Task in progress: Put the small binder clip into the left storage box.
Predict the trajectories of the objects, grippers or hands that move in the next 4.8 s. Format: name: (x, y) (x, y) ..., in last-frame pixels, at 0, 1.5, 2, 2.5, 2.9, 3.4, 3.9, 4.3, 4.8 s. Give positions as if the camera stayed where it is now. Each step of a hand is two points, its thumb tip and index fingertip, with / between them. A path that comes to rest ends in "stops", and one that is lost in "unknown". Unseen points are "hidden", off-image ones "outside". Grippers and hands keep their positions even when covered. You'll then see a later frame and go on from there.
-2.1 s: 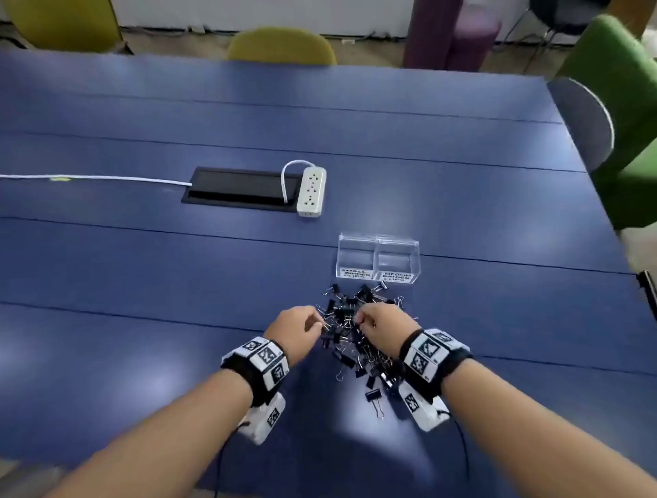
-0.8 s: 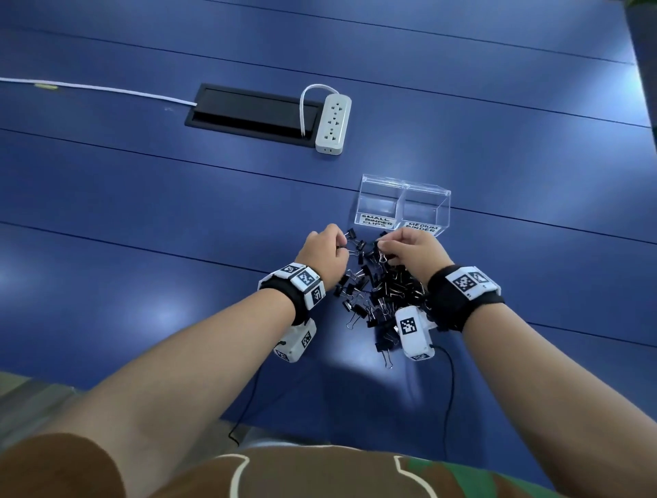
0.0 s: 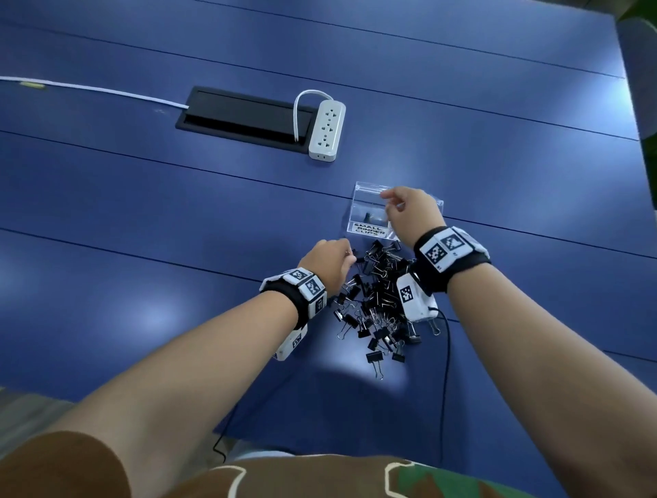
small black binder clip: hidden (348, 259) (384, 206) (379, 217) (379, 217) (379, 217) (379, 217) (379, 217) hidden
small black binder clip: hidden (330, 253) (355, 204) (360, 217) stops
small black binder clip: hidden hidden hidden hidden hidden (320, 269) (319, 285) stops
small black binder clip: hidden hidden hidden hidden hidden (358, 274) (336, 296) (338, 295) (377, 214)
left hand: (352, 251)/(348, 256) (324, 249)/(325, 247) (351, 205)/(356, 200) (349, 216)/(358, 215) (326, 266)/(332, 256) (309, 271)/(314, 266) (306, 274)/(313, 282) (325, 292)/(314, 282) (322, 288)/(320, 283)
right hand: (392, 201)/(380, 197) (351, 259)/(351, 252) (376, 210)/(378, 203) (368, 283)/(358, 279) (363, 277)/(352, 269) (364, 275)/(366, 272) (341, 298)/(345, 296) (338, 297)/(346, 287) (376, 210)/(384, 206)

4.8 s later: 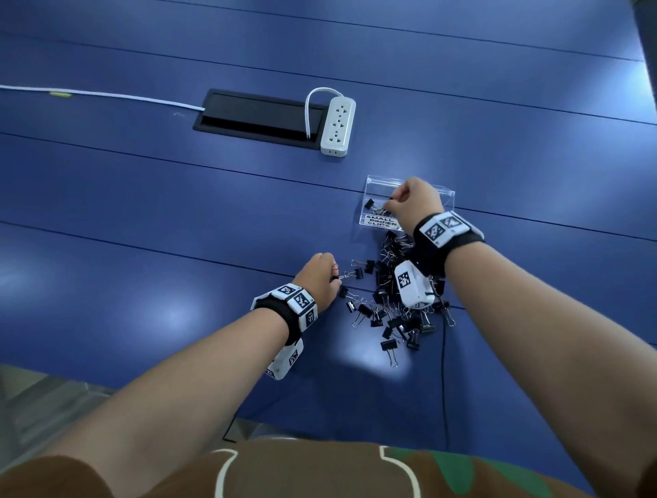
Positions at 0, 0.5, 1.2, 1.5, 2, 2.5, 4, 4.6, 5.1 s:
small black binder clip: (338, 276) (370, 204) hidden hidden hidden hidden hidden hidden hidden
small black binder clip: hidden hidden hidden (355, 306) (388, 259) (399, 206) hidden hidden hidden
left hand: (336, 279)/(334, 274) (371, 208)/(374, 206) (345, 278)/(351, 275) (345, 299)/(345, 290) (335, 260)/(348, 258) (355, 262)/(343, 257) (382, 264)/(378, 254) (383, 258)/(397, 229) (373, 257)/(385, 235)
right hand: (388, 202)/(395, 197) (400, 236)/(392, 235) (363, 303)/(361, 297) (348, 311)/(357, 295) (391, 261)/(387, 259) (410, 207)/(403, 207) (400, 260)/(399, 254) (425, 248)/(410, 243) (402, 256)/(401, 246)

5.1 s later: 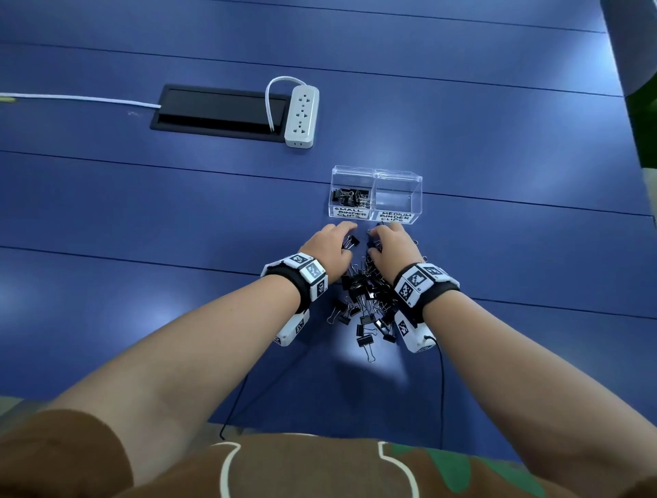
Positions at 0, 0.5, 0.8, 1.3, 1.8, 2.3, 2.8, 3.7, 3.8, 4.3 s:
small black binder clip: (351, 242) (353, 224) (354, 212) (356, 192) hidden hidden hidden hidden hidden hidden
small black binder clip: (374, 242) (374, 204) (359, 182) hidden hidden hidden hidden hidden hidden hidden
small black binder clip: hidden hidden hidden hidden hidden hidden (357, 271) (355, 193) (352, 188) hidden
small black binder clip: hidden hidden hidden hidden hidden hidden hidden (372, 258) (374, 255) (355, 191)
left hand: (344, 249)/(355, 226) (361, 247)/(354, 235) (354, 249)/(351, 242) (359, 198)/(357, 189) (350, 259)/(356, 249) (344, 256)/(352, 250) (354, 278)/(356, 267) (352, 197)/(355, 192) (349, 190)/(353, 184) (351, 265)/(358, 265)
right hand: (373, 247)/(372, 236) (375, 199)/(372, 206) (358, 175)/(356, 179) (379, 244)/(367, 231) (380, 244)/(375, 242) (381, 261)/(376, 269) (377, 264)/(370, 270) (377, 255)/(382, 264) (378, 247)/(383, 256) (358, 188)/(364, 176)

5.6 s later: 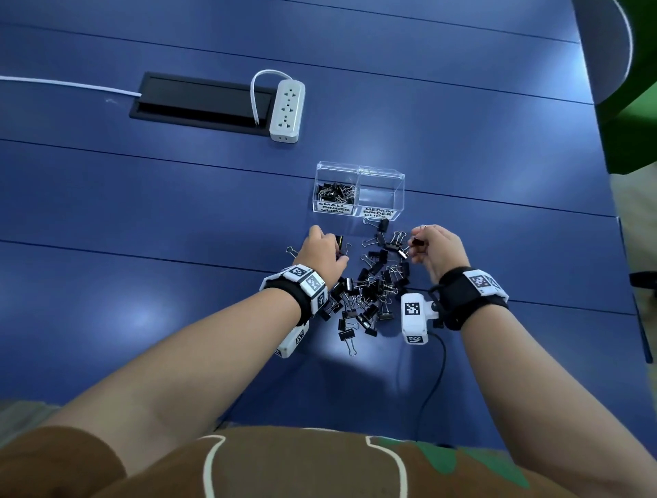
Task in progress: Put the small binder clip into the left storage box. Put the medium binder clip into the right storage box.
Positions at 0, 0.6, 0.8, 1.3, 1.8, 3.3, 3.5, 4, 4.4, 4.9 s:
small black binder clip: (418, 243) (372, 256) (367, 259) (368, 258) (354, 186) hidden hidden hidden hidden hidden
small black binder clip: hidden (344, 258) (344, 243) (333, 186) hidden hidden hidden hidden hidden hidden
left hand: (344, 255)/(332, 252) (338, 260)/(336, 256) (338, 246)/(339, 243) (332, 191)/(334, 182) (327, 289)/(334, 276) (317, 277)/(322, 268) (312, 274)/(316, 265) (303, 278)/(312, 278) (312, 273)/(323, 269) (339, 308)/(326, 293)
right hand: (420, 239)/(414, 235) (372, 256)/(376, 253) (368, 258)/(373, 255) (378, 265)/(363, 256) (359, 186)/(354, 184) (342, 296)/(340, 280) (362, 273)/(355, 260) (339, 311)/(338, 300) (343, 299)/(341, 295) (380, 280)/(379, 286)

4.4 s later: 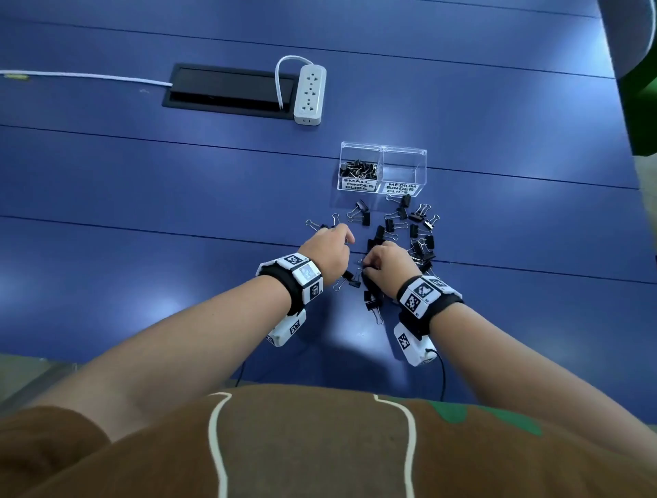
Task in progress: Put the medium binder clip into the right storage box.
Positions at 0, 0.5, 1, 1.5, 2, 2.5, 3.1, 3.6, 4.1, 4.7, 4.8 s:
small black binder clip: hidden (413, 261) (369, 283) (375, 279) (373, 163) hidden hidden hidden hidden hidden hidden
small black binder clip: hidden hidden (358, 248) (365, 163) hidden hidden hidden hidden hidden hidden hidden
small black binder clip: hidden hidden hidden (357, 267) (357, 267) (357, 267) (365, 256) (372, 247) (352, 235) (365, 154) hidden
small black binder clip: hidden hidden hidden hidden hidden hidden (387, 252) (383, 253) (387, 178) hidden hidden
left hand: (340, 244)/(349, 241) (365, 278)/(352, 265) (352, 247)/(349, 247) (356, 156)/(360, 159) (333, 224)/(344, 225) (347, 261)/(345, 256) (358, 253)/(358, 241) (363, 247)/(365, 237) (346, 235)/(350, 234) (355, 156)/(362, 155) (359, 157)/(366, 153)
right hand: (369, 269)/(366, 266) (405, 248)/(405, 254) (367, 289)/(376, 285) (378, 283)/(378, 283) (380, 165)/(368, 159) (390, 208)/(379, 209) (383, 256)/(390, 248) (384, 258)/(386, 253) (395, 182)/(384, 178) (425, 197)/(412, 197) (426, 227)/(415, 227)

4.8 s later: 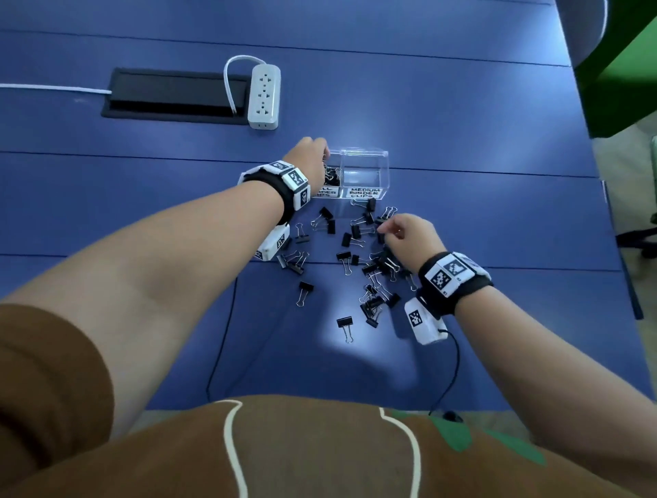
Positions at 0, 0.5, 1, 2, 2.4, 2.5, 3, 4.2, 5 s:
small black binder clip: hidden hidden hidden (350, 278) (339, 236) (337, 226) (323, 171) hidden hidden
left hand: (317, 164)/(325, 158) (360, 263)/(360, 256) (336, 258)/(342, 255) (350, 279)/(346, 273) (343, 276)/(343, 272) (341, 271)/(341, 268) (313, 167)/(320, 167) (347, 286)/(350, 277) (365, 272)/(366, 250)
right hand: (392, 233)/(381, 233) (390, 258)/(381, 247) (392, 277)/(379, 270) (393, 290)/(399, 282) (365, 327)/(369, 316) (365, 315)/(365, 311) (376, 232)/(365, 229) (407, 285)/(403, 274) (404, 280)/(400, 266)

